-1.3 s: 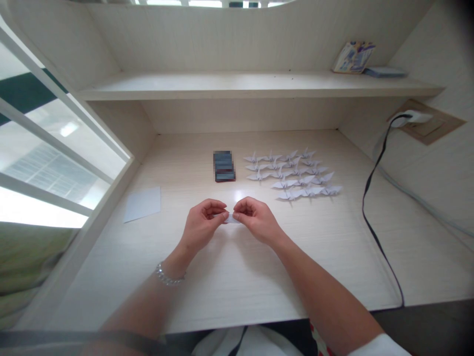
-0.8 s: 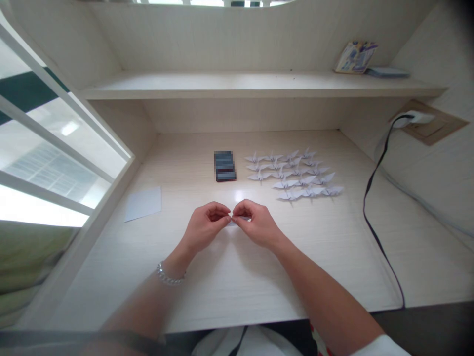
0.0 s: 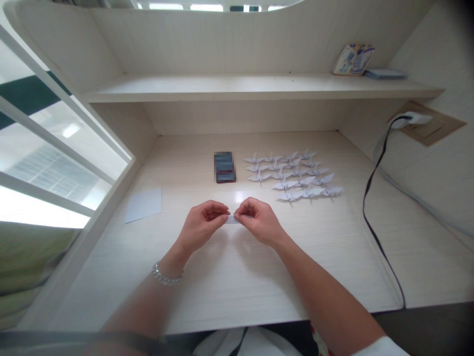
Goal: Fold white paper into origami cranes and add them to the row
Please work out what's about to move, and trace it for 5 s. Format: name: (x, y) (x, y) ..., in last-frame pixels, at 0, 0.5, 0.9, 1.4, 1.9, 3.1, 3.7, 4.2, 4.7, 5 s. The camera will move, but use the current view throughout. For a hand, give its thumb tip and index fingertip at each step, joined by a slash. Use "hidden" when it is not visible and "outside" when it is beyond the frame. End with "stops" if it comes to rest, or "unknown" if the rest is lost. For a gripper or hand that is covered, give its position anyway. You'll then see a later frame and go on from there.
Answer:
partly folded white paper crane: (232, 220) (232, 223) (234, 223) (233, 225) (233, 218) (230, 209) stops
left hand: (228, 218)/(229, 212) (230, 221)/(229, 217) (229, 220)/(226, 217) (230, 223)/(232, 225) (225, 216)/(228, 212) (230, 213)/(230, 214) (230, 213)/(230, 213) (230, 213)/(231, 210) (227, 211)/(225, 205) (227, 212)/(226, 205)
right hand: (237, 216)/(238, 216) (241, 222)/(235, 221) (246, 219)/(241, 216) (239, 220)/(235, 225) (242, 214)/(239, 219) (236, 209)/(234, 208) (236, 210)/(233, 208) (234, 211)/(232, 212) stops

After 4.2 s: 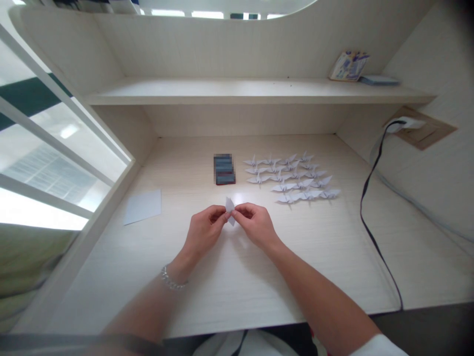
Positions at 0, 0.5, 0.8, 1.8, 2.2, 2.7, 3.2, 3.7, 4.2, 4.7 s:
partly folded white paper crane: (230, 211) (230, 210) (228, 210) (231, 205) (234, 202) (231, 206) (231, 206) (231, 209) stops
right hand: (234, 213)/(232, 213) (233, 213)/(230, 213) (233, 214)/(229, 214) (234, 212)/(228, 208) (235, 209)/(233, 204) (236, 208)/(234, 208) (234, 211)/(231, 207) (232, 212)/(230, 212) stops

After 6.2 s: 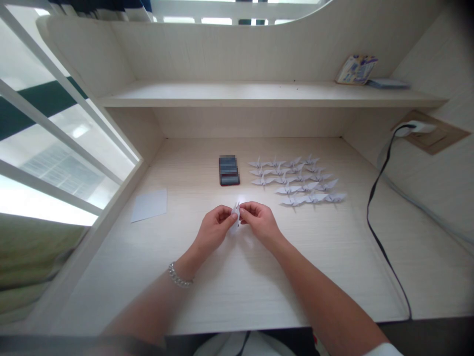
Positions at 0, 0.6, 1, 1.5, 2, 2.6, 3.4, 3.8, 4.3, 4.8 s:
partly folded white paper crane: (237, 213) (237, 221) (238, 227) (240, 225) (240, 225) (239, 219) (236, 212) stops
left hand: (238, 215)/(237, 217) (242, 223)/(241, 224) (244, 230)/(239, 232) (244, 229)/(241, 232) (243, 227)/(242, 233) (241, 225)/(239, 230) (239, 218)/(239, 218) (239, 218)/(238, 219) (241, 221)/(240, 223) (239, 220)/(237, 223)
right hand: (239, 210)/(238, 211) (241, 215)/(239, 211) (246, 222)/(244, 215) (247, 224)/(246, 219) (246, 226)/(243, 223) (246, 215)/(245, 210) (239, 214)/(237, 216) stops

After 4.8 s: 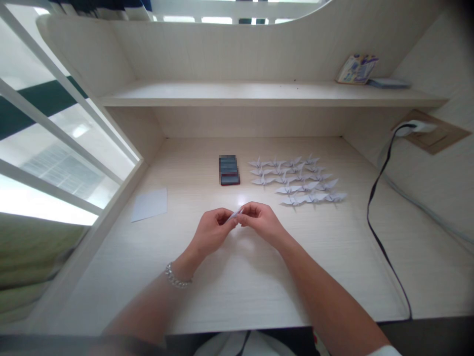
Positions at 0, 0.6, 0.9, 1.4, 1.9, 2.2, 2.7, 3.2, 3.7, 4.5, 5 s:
left hand: (239, 220)/(237, 223) (241, 221)/(240, 224) (233, 214)/(232, 214) (235, 215)/(230, 204) (233, 215)/(229, 208) (226, 208)/(220, 202) (233, 211)/(233, 212) (236, 215)/(232, 211) (235, 215)/(231, 213) (237, 221)/(236, 218) (235, 222)/(236, 219)
right hand: (239, 214)/(239, 217) (239, 215)/(239, 216) (243, 208)/(244, 210) (237, 213)/(236, 217) (233, 217)/(233, 223) (233, 218)/(234, 225) (235, 215)/(234, 220) (238, 210)/(236, 215) (236, 215)/(238, 212) (240, 221)/(238, 217) (238, 221)/(241, 216)

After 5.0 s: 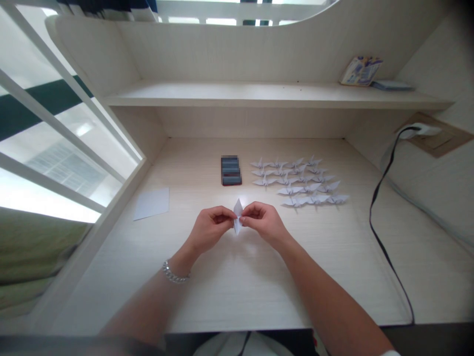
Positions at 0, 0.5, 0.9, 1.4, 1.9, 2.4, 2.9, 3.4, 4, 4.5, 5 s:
partly folded white paper crane: (238, 216) (238, 216) (237, 216) (236, 216) (237, 216) (237, 214) (236, 213) (234, 206) (236, 212) (238, 218) (237, 222)
left hand: (236, 222)/(237, 219) (237, 221)/(235, 217) (238, 221)/(235, 217) (237, 219)/(230, 215) (237, 218)/(230, 212) (236, 217)/(228, 211) (236, 216)/(228, 211) (235, 214)/(232, 207) (235, 217)/(234, 214) stops
right hand: (240, 221)/(243, 216) (239, 221)/(245, 216) (237, 220)/(245, 217) (237, 219)/(245, 213) (238, 219)/(245, 211) (238, 217)/(245, 209) (239, 215)/(245, 209) (236, 215)/(233, 208) (238, 217)/(238, 212) stops

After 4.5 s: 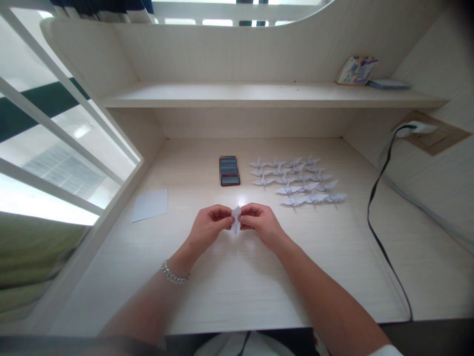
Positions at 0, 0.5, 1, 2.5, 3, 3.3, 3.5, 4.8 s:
left hand: (235, 220)/(235, 216) (234, 220)/(235, 215) (234, 218)/(232, 215) (234, 218)/(231, 211) (234, 217)/(230, 207) (235, 219)/(233, 210) stops

